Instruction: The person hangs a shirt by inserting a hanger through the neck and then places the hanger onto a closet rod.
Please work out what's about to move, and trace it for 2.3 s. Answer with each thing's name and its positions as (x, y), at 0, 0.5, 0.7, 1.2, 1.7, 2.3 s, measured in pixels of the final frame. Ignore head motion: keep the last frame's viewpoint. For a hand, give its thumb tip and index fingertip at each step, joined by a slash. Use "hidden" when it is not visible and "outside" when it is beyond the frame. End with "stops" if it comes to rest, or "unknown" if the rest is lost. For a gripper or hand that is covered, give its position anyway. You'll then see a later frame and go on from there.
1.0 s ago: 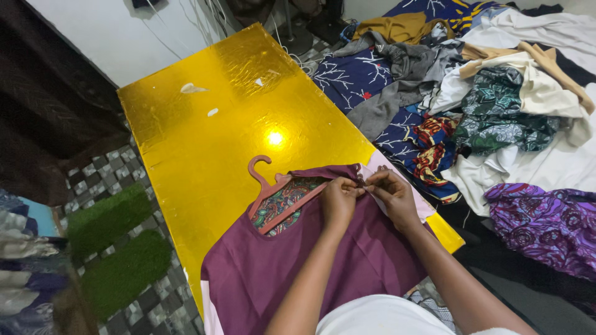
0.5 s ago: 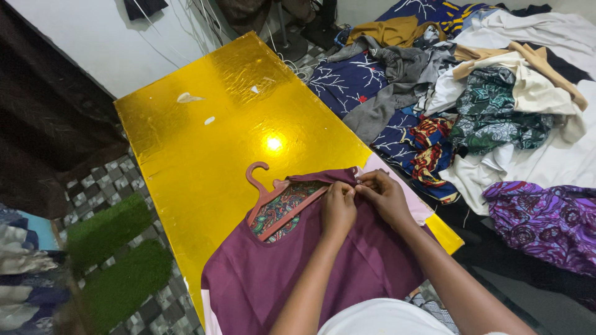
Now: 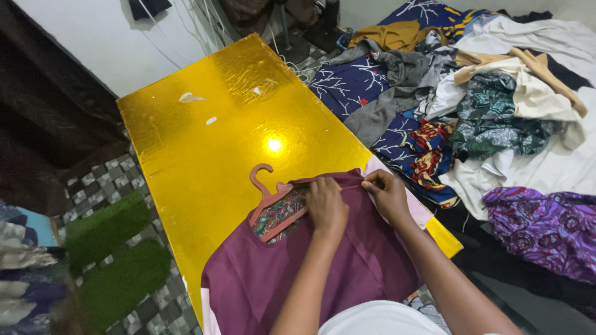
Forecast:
left hand: (336, 195)/(335, 188) (289, 202)/(286, 196) (292, 206)/(288, 198) (256, 209)/(248, 205) (264, 218)/(254, 210) (261, 204)/(257, 201)
right hand: (362, 184)/(365, 185) (366, 179)/(370, 179) (368, 178)/(371, 179) (363, 178)/(370, 172) (281, 192)/(287, 184) (281, 197)/(286, 192)

